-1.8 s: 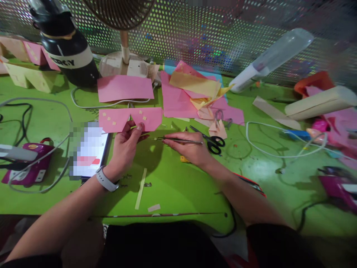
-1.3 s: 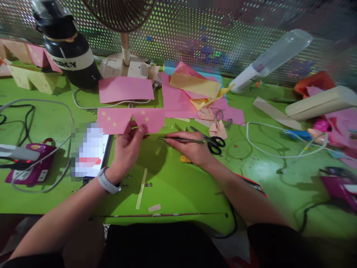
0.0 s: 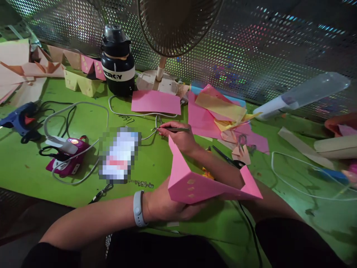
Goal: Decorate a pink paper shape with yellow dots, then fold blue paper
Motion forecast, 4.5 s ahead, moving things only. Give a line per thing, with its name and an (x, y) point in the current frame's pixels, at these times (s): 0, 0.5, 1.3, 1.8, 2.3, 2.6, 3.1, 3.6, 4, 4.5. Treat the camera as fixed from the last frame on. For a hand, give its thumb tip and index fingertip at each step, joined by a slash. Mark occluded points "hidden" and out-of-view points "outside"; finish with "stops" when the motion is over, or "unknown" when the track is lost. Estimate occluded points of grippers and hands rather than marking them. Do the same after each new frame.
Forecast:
pink paper shape with yellow dots: (201, 185) (200, 184) (198, 181) (197, 175) (174, 131) (182, 136) (191, 145) (193, 146) (194, 147) (195, 148)
metal tweezers: (174, 130) (173, 129) (173, 131) (176, 130) (266, 138) (330, 186) (283, 196) (279, 199) (279, 200) (275, 201)
left hand: (209, 206)/(222, 194) (207, 204)/(221, 192) (209, 203)/(222, 192) (208, 196)/(214, 188) (189, 145)/(186, 141) (197, 152)/(191, 148) (206, 162)/(200, 158) (205, 165)/(202, 161) (206, 166)/(203, 163) (210, 173)/(205, 162)
right hand: (158, 130)/(158, 129) (158, 131)/(158, 130) (158, 131)/(158, 132) (161, 129)/(160, 131) (238, 128)/(238, 128) (268, 165)/(273, 161) (240, 180)/(239, 181) (238, 184)/(235, 184) (239, 186)/(234, 187) (235, 188)/(232, 185)

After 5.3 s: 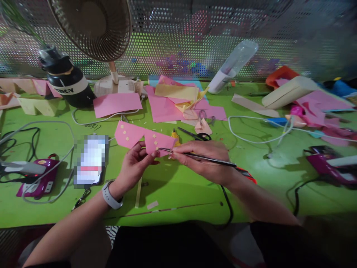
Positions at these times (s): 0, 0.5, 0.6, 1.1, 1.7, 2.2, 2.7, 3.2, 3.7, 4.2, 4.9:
pink paper shape with yellow dots: (144, 138) (145, 138) (145, 138) (148, 142) (147, 144) (145, 143) (154, 141) (180, 103) (170, 88) (171, 91) (170, 94)
metal tweezers: (199, 157) (217, 141) (209, 138) (185, 149) (187, 150) (184, 151) (191, 143) (202, 101) (185, 82) (199, 109) (201, 121)
left hand: (159, 153)/(155, 145) (159, 154)/(155, 146) (159, 155)/(155, 146) (162, 158)/(159, 148) (166, 163)/(159, 146) (163, 158)/(157, 146) (143, 143)/(150, 140) (145, 142)/(151, 139) (149, 146)/(152, 142) (151, 148)/(154, 144) (144, 138)/(146, 132)
right hand: (174, 156)/(170, 157) (189, 139)/(186, 131) (187, 136)/(181, 126) (165, 149)/(163, 140) (165, 149)/(162, 142) (163, 151)/(161, 142) (170, 141)/(167, 133) (190, 97)/(184, 94) (177, 84)/(173, 80) (195, 102)/(186, 94) (201, 133)/(194, 129)

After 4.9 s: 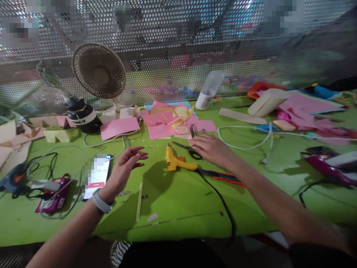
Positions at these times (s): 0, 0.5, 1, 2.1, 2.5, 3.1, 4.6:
pink paper shape with yellow dots: (158, 117) (158, 117) (158, 117) (158, 109) (163, 103) (156, 99) (170, 104)
plain pink paper rectangle: (120, 127) (125, 127) (125, 122) (134, 127) stops
wide yellow paper strip: (162, 110) (162, 110) (162, 110) (162, 110) (162, 110) (166, 106) (225, 122)
left hand: (140, 153)/(143, 149) (118, 138)/(117, 123) (114, 124)/(116, 117) (142, 118)/(145, 112) (149, 107)/(149, 108) (141, 99)/(141, 102) (153, 108)/(153, 104)
right hand: (192, 146)/(186, 143) (186, 168)/(178, 166) (180, 179)/(179, 179) (169, 112)/(168, 112) (171, 105)/(172, 105) (176, 108)/(176, 101) (163, 136)/(162, 131)

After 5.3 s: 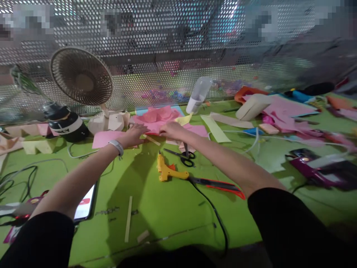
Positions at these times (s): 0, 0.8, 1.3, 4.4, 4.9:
light blue paper sheet: (141, 112) (141, 112) (144, 120) (128, 167) (129, 171)
stack of pink paper sheets: (153, 127) (151, 131) (161, 120) (160, 124) (160, 124)
thin yellow paper strip: (129, 219) (129, 219) (129, 219) (129, 219) (151, 152)
left hand: (147, 140)/(150, 131) (146, 125)/(145, 123) (149, 130)/(150, 123) (74, 158)/(68, 142) unknown
right hand: (161, 134)/(160, 134) (149, 146)/(151, 135) (158, 126)/(159, 126) (185, 171)/(177, 164) (142, 190)/(137, 172)

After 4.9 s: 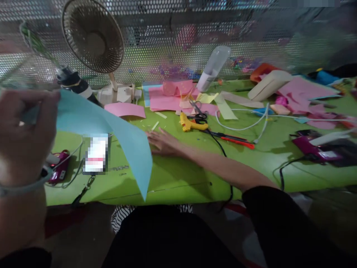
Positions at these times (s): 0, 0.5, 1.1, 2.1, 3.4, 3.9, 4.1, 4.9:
light blue paper sheet: (140, 124) (141, 123) (186, 145) (155, 142) (152, 141) stops
thin yellow paper strip: (155, 126) (159, 116) stops
right hand: (147, 154)/(143, 140) (166, 135)/(158, 103) (226, 181)/(219, 178) (168, 173)/(162, 153) (167, 172)/(163, 152) (168, 171)/(164, 151) (168, 170)/(164, 151) (169, 177)/(165, 151)

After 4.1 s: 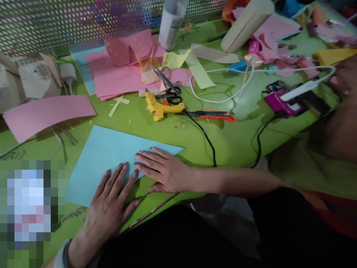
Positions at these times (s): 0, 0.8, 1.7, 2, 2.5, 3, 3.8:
light blue paper sheet: (112, 156) (114, 157) (113, 176) (114, 167) (116, 170) (115, 172) (105, 168)
left hand: (137, 197)/(137, 173) (143, 214)/(137, 176) (122, 251)/(106, 205) (120, 248)/(104, 208) (120, 249)/(104, 210) (122, 254)/(106, 205) (76, 227)/outside
right hand: (147, 195)/(136, 166) (151, 200)/(137, 166) (160, 203)/(148, 161) (137, 226)/(120, 183) (150, 159)/(147, 139) (123, 153)/(120, 133) (115, 162)/(114, 146)

